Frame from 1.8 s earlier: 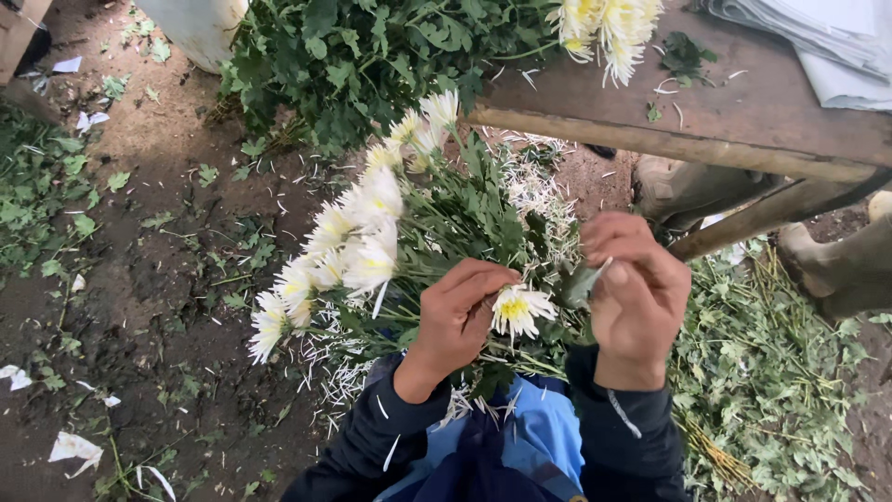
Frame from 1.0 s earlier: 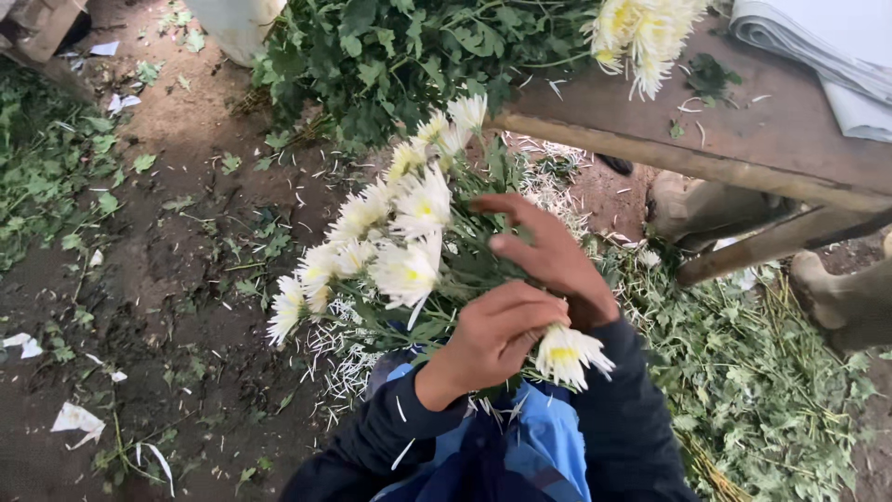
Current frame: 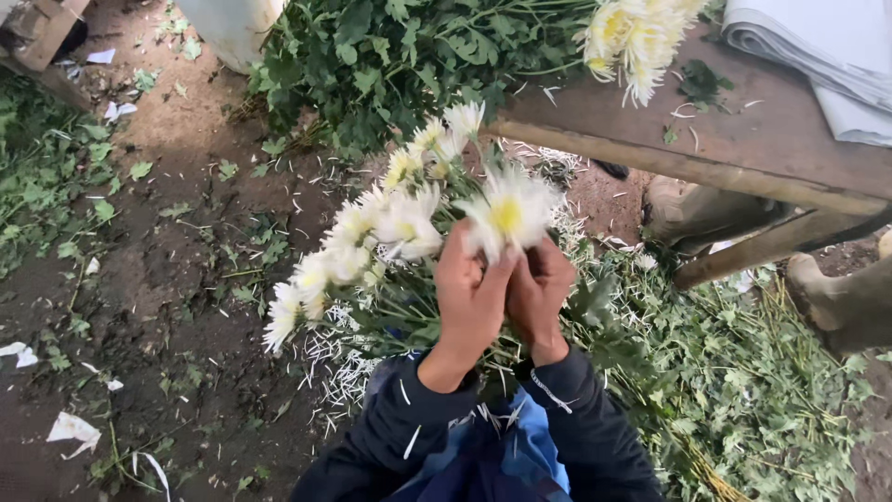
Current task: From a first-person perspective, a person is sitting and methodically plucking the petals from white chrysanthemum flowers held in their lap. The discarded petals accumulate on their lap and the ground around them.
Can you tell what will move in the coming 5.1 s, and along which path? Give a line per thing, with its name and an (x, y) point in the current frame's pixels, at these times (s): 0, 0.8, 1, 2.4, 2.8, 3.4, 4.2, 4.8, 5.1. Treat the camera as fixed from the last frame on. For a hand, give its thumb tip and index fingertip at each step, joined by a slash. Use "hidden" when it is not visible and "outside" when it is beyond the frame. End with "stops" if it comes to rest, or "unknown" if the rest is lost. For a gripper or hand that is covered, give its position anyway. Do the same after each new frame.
white chrysanthemum stem: (506, 213) (509, 286) (513, 288) (516, 314) (518, 318) (519, 314) (524, 320) (529, 326) (536, 326)
left hand: (512, 251)/(495, 217) (496, 276)/(505, 256) (499, 279)/(506, 259) (522, 297)/(518, 279) (529, 304)/(523, 287) (520, 303)/(527, 280) (539, 317)/(538, 286) (524, 303)/(534, 287) (515, 299)/(534, 288)
right hand: (509, 244)/(499, 232) (613, 246)/(594, 244) (579, 280)/(558, 262) (576, 236)/(561, 244) (537, 305)/(523, 278) (610, 287)/(586, 259) (561, 301)/(546, 267) (527, 280)/(535, 289) (537, 274)/(542, 282)

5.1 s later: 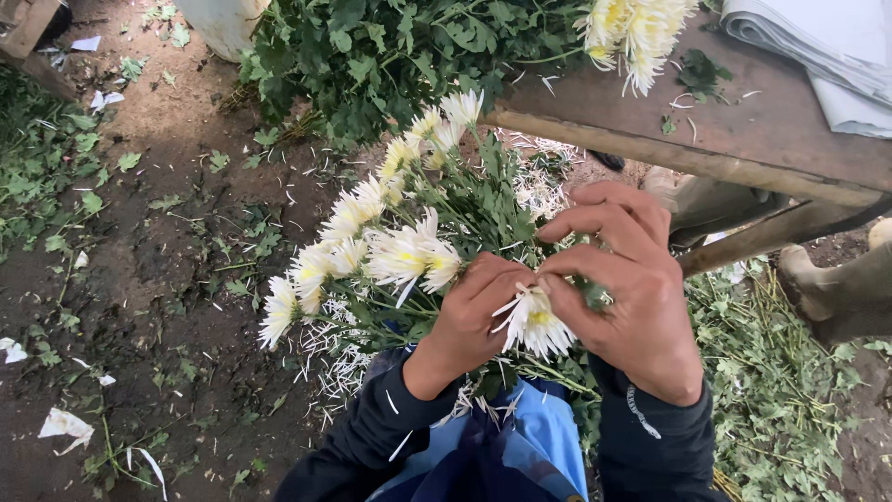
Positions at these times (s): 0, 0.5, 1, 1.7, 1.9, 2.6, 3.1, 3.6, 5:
white chrysanthemum stem: (537, 319) (540, 323) (543, 334) (544, 337) (544, 337) (543, 339) (534, 330) (540, 333) (521, 269)
left hand: (513, 292)/(532, 280) (505, 294)/(543, 279) (516, 304)/(529, 291) (525, 307)/(536, 297) (527, 311)/(537, 295) (540, 311)/(542, 284) (525, 302)/(539, 282) (530, 301)/(546, 285) (502, 255)/(510, 248)
right hand: (536, 267)/(541, 275) (544, 282)/(533, 256) (543, 298)/(517, 299) (540, 301)/(530, 297) (551, 277)/(544, 282) (538, 301)/(527, 296) (587, 269)/(579, 260) (571, 280)/(563, 282) (512, 309)/(508, 327)

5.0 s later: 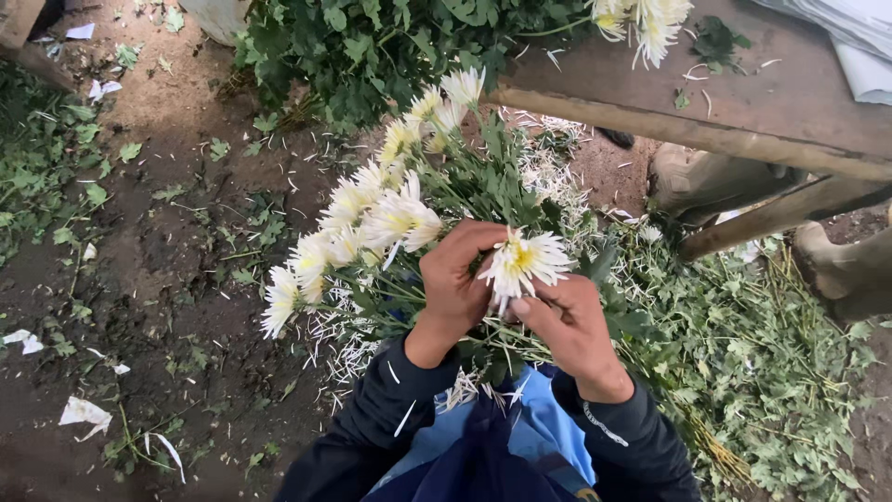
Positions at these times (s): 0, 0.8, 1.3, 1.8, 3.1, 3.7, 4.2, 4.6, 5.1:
white chrysanthemum stem: (524, 261) (531, 267) (519, 266) (532, 275) (488, 219) (494, 238) (501, 250) (511, 258) (534, 287)
left hand: (504, 246)/(512, 238) (512, 252)/(520, 243) (510, 252)/(514, 241) (516, 254)/(522, 248) (487, 239)/(489, 241) (487, 244)/(498, 229) (487, 247)/(500, 258) (500, 252)/(508, 257) (517, 274)/(532, 260)
right hand: (514, 303)/(510, 321) (512, 359)/(486, 324) (541, 311)/(537, 297) (562, 293)/(564, 288) (573, 267)/(570, 258) (585, 243)/(578, 236) (605, 245)/(598, 238) (557, 265)/(554, 259) (546, 278)/(539, 252)

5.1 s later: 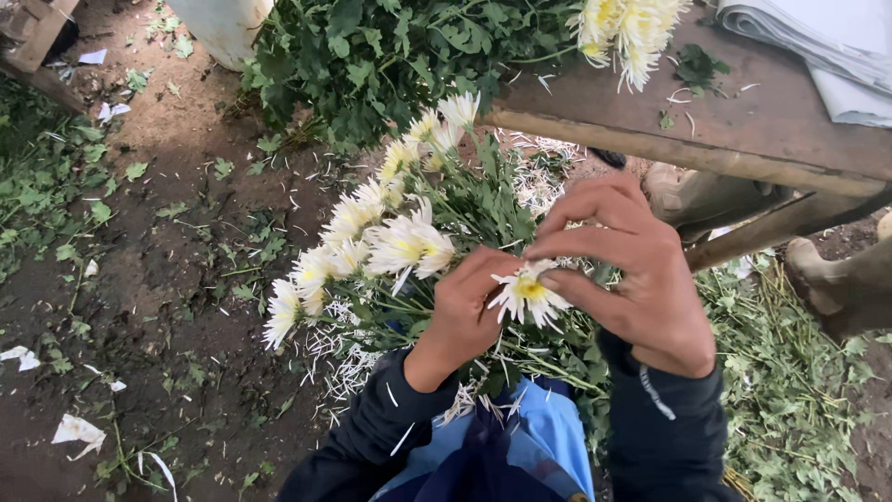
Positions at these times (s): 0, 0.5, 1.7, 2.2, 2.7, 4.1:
white chrysanthemum stem: (528, 291) (539, 307) (540, 310) (544, 315) (561, 266) hidden
left hand: (512, 279)/(526, 265) (513, 285)/(532, 273) (519, 290)/(539, 278) (523, 290)/(543, 282) (529, 263)/(546, 237) (490, 275)/(500, 272)
right hand: (537, 277)/(530, 254) (544, 262)/(543, 255) (580, 251)/(583, 222) (582, 273)/(576, 268) (512, 264)/(515, 226) (562, 288)/(540, 268)

